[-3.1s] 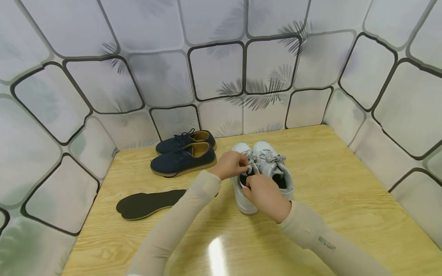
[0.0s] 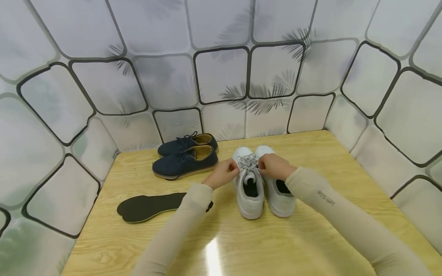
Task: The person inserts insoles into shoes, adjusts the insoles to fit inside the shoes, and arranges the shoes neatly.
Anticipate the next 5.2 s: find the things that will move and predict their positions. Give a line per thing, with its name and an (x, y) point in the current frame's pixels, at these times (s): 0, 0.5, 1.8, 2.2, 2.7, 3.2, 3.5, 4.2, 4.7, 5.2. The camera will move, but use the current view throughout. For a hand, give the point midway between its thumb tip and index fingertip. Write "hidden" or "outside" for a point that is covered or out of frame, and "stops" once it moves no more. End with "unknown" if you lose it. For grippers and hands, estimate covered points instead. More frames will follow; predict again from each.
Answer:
left hand: (238, 170) (236, 167) (244, 161) (246, 170) (245, 170) (245, 169) (247, 167) (249, 168) (249, 167) (242, 170)

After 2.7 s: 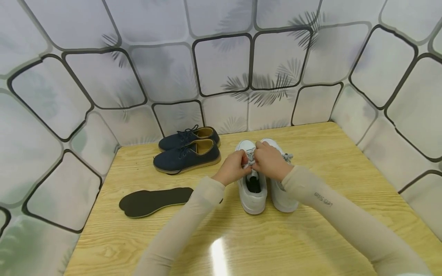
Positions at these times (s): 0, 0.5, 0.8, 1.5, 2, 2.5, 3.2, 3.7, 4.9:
left hand: (248, 166) (247, 165) (249, 162) (252, 163) (252, 163) (244, 166) (232, 167) (236, 166) (256, 161)
right hand: (257, 165) (261, 167) (261, 166) (259, 161) (260, 158) (263, 165) (277, 160) (267, 162) (251, 155)

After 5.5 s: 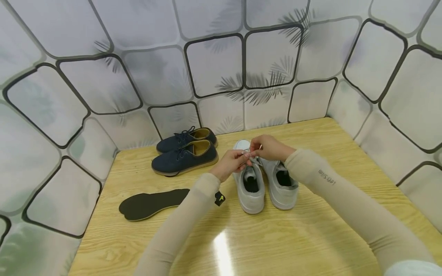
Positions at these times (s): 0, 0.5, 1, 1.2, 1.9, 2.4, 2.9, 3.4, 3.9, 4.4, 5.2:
white sneaker: (249, 178) (250, 178) (250, 178) (249, 177) (249, 176) (249, 176) (248, 176) (249, 176) (249, 174) (249, 173) (259, 169)
white sneaker: (279, 175) (279, 175) (279, 175) (279, 175) (279, 175) (279, 175) (279, 175) (278, 172) (284, 168) (295, 162) (300, 161)
left hand: (250, 157) (248, 155) (247, 156) (246, 158) (242, 165) (237, 165) (238, 175) (241, 176) (243, 174) (242, 174) (256, 174)
right hand: (252, 154) (249, 157) (249, 157) (250, 158) (261, 156) (263, 154) (289, 163) (290, 170) (299, 165) (311, 158) (315, 159)

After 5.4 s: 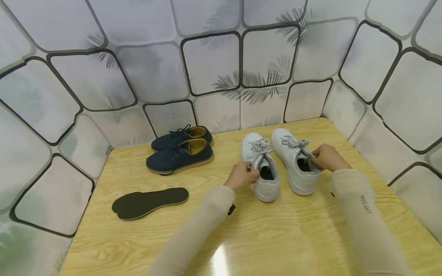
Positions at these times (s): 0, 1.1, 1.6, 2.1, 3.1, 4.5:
navy blue shoe: (182, 137) (182, 137) (179, 138) (180, 138) (194, 143) (222, 156)
navy blue shoe: (180, 156) (180, 156) (177, 158) (165, 160) stops
left hand: (256, 172) (224, 142) (212, 135) (209, 139) (215, 152) (227, 181)

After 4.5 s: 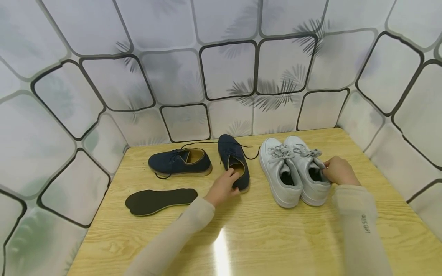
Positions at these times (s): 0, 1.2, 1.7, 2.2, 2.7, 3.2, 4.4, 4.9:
navy blue shoe: (233, 160) (248, 173) (253, 172) (252, 170) (246, 170) (243, 167) stops
black insole: (162, 200) (162, 200) (162, 200) (162, 200) (162, 200) hidden (176, 182) (213, 189)
left hand: (237, 185) (245, 196) (247, 195) (248, 194) (242, 185) unknown

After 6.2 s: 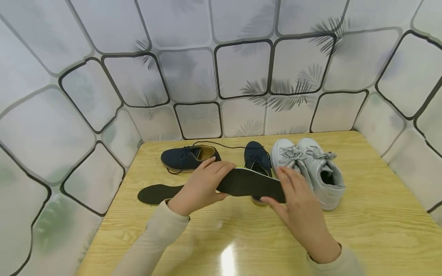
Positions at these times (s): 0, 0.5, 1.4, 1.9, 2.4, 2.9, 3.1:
black insole: (249, 183) (245, 199) (291, 216) (275, 203) (261, 195) (259, 190) (259, 188)
left hand: (232, 181) (242, 195) (256, 168) stops
right hand: (268, 181) (251, 200) (287, 195) (272, 189) (262, 184) (257, 177) (257, 176)

